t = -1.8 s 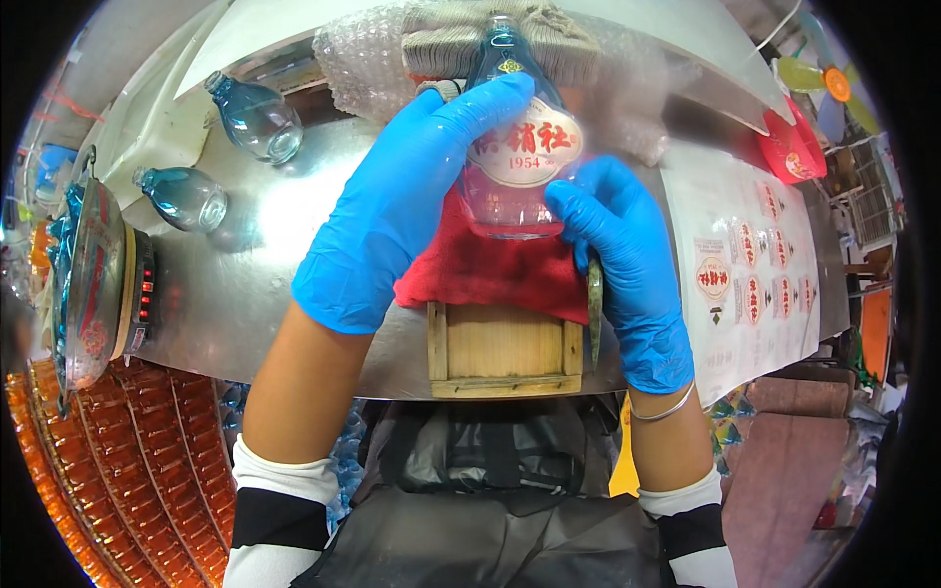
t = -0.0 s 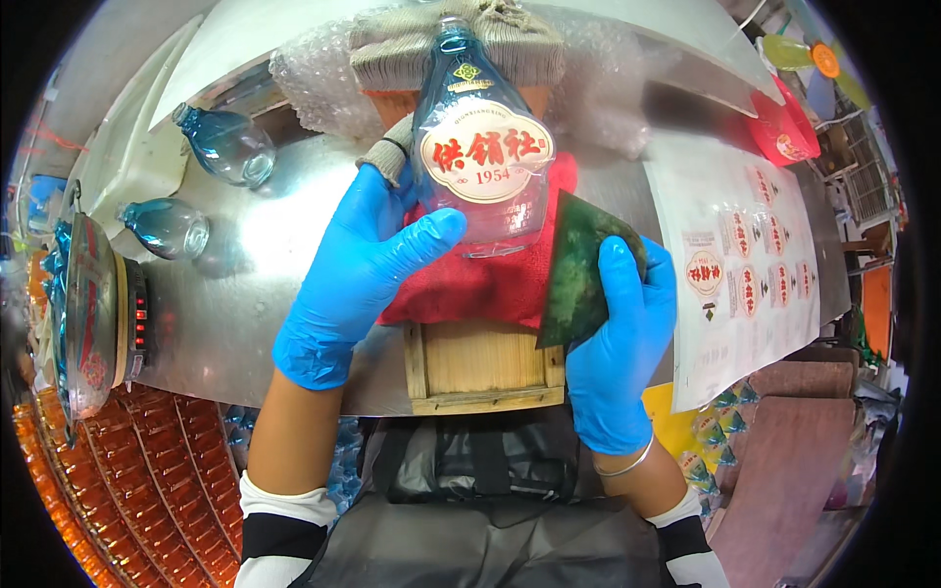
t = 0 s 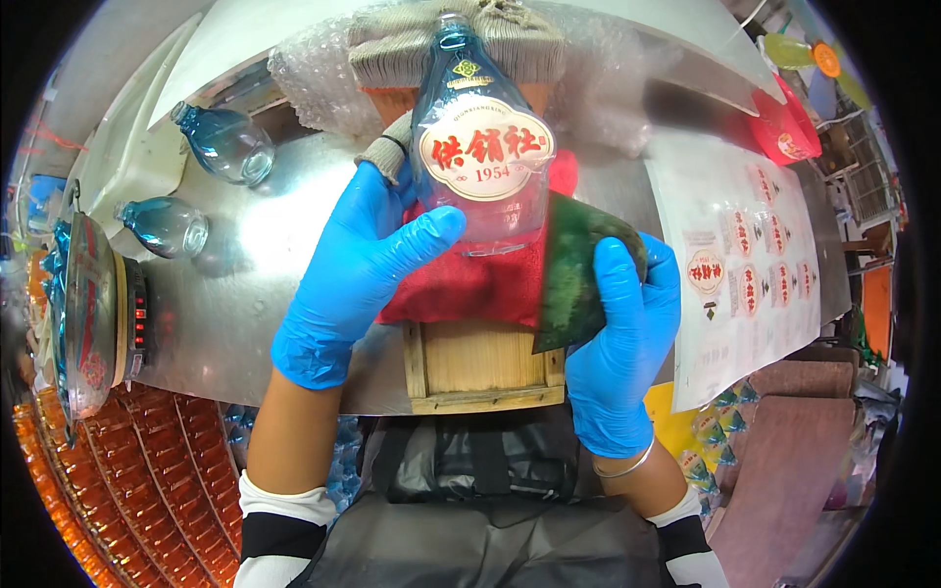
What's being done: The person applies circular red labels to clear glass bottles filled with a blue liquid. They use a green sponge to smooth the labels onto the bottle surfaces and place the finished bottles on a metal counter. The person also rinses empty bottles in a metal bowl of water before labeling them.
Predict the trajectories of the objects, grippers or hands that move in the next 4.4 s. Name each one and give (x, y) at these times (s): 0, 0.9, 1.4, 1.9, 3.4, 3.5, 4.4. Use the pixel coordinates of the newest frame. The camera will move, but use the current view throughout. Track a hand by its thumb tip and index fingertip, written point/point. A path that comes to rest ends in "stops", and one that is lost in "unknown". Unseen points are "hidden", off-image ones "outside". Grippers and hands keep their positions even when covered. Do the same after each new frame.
blue glass bottle with red label: (478, 147) (477, 150) (477, 159) (473, 153) (481, 159) (484, 160) (479, 167)
green scraper: (576, 275) (541, 273) (578, 263) (505, 260) (581, 263) stops
left hand: (464, 218)/(429, 118) (481, 256)/(412, 138) (478, 269)/(394, 121) (480, 90)/(503, 119) (458, 168)/(443, 120) (455, 162)/(448, 117) unknown
right hand: (596, 236)/(602, 233) (524, 329)/(497, 303) (609, 294)/(575, 298) (544, 300)/(488, 313) (515, 185)/(566, 166) (513, 182)/(562, 166) (516, 180)/(557, 175)

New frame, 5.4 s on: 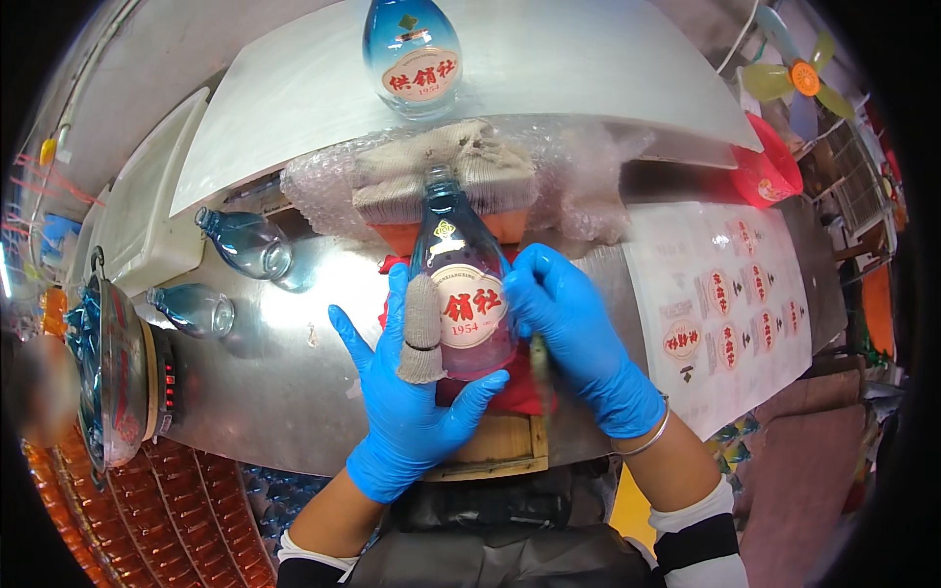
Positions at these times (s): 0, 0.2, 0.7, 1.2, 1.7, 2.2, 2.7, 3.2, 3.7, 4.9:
green scraper: (540, 367) (537, 378) (573, 310) (505, 314) (531, 360) (581, 354) (579, 345) (560, 246) (513, 264) (542, 364)
left hand: (496, 375)/(416, 280) (497, 379)/(419, 281) (494, 361)/(476, 275) (477, 371)/(419, 277) (471, 371)/(430, 285) (469, 364)/(491, 311) (458, 358)/(405, 280) (470, 364)/(424, 277) (476, 357)/(418, 257) (477, 367)/(414, 273)
right hand: (487, 282)/(520, 296) (486, 284)/(523, 299) (585, 235)/(542, 259) (518, 293)/(538, 285) (538, 336)/(564, 353) (609, 328)/(609, 351) (592, 334)/(603, 320) (574, 209)/(581, 200) (506, 277)/(497, 239) (562, 392)/(540, 399)

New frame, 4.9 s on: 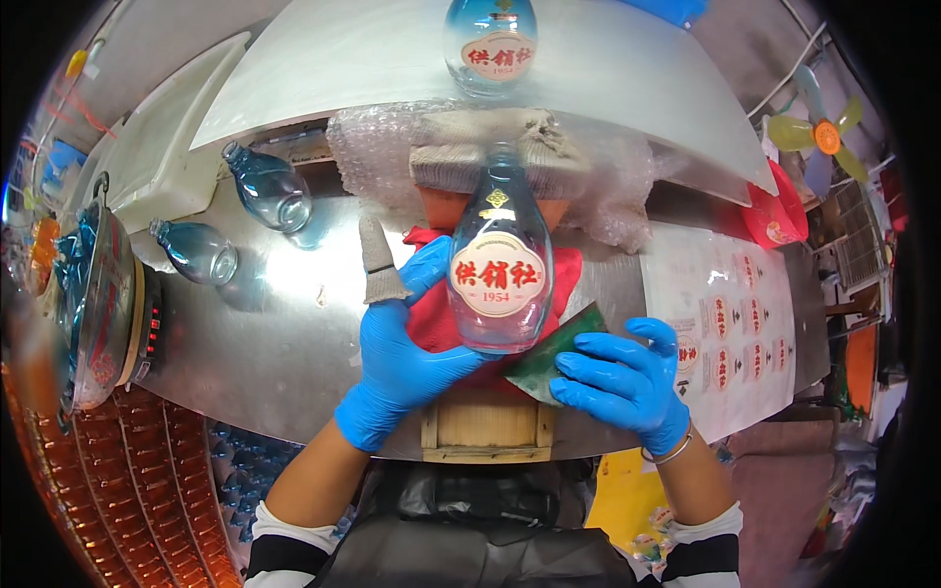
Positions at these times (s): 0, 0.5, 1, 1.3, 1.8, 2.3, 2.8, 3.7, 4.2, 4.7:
blue glass bottle with red label: (500, 257) (495, 259) (622, 407) (713, 520) (673, 467) hidden hidden hidden hidden hidden
green scraper: (559, 353) (587, 347) (743, 434) (680, 474) (654, 488) hidden hidden (732, 289) (810, 246) (794, 266)
blue glass bottle: (196, 251) (196, 251) (196, 251) (196, 251) (196, 251) (196, 251) (317, 268) (485, 277) (479, 281) (505, 273)
round red and cream label: (747, 269) (747, 269) (747, 269) (747, 269) (747, 269) (747, 269) (747, 269) (698, 266) (786, 201) (799, 203)
left hand: (496, 348)/(448, 243) (503, 350)/(449, 227) (571, 473)/(584, 355) (611, 460)/(687, 407) (566, 416)/(626, 328) (213, 283)/(159, 282) (321, 282)/(292, 204) (505, 355)/(458, 240) (503, 359)/(447, 242) (509, 368)/(445, 243)
right hand: (573, 384)/(555, 387) (605, 366)/(592, 370) (695, 370)/(670, 329) (719, 542)/(735, 527) (681, 470)/(682, 471) (708, 452)/(697, 456) (776, 395)/(767, 405) (700, 264)/(713, 245) (802, 200)/(796, 206) (812, 194)/(814, 199)

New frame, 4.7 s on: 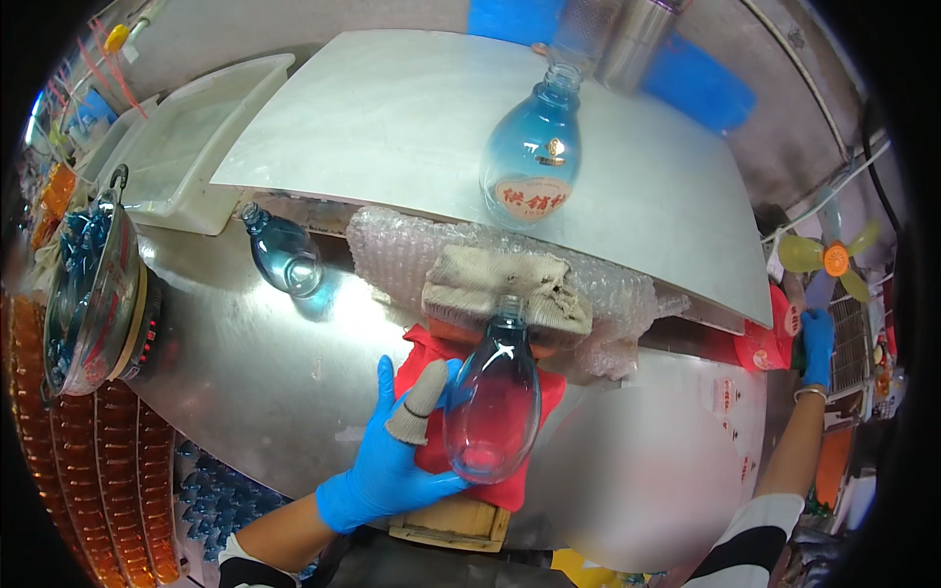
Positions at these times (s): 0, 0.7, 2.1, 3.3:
green scraper: (767, 399) (652, 500) (518, 507) (546, 497)
round red and cream label: (791, 319) (594, 454) (498, 416) (500, 405)
left hand: (481, 476)/(446, 364) (492, 466)/(467, 335) (486, 330)/(507, 335) (470, 439)/(462, 343)
right hand: (805, 313)/(806, 317) (609, 436)/(612, 420) (496, 452)/(529, 441) (545, 424)/(533, 426)

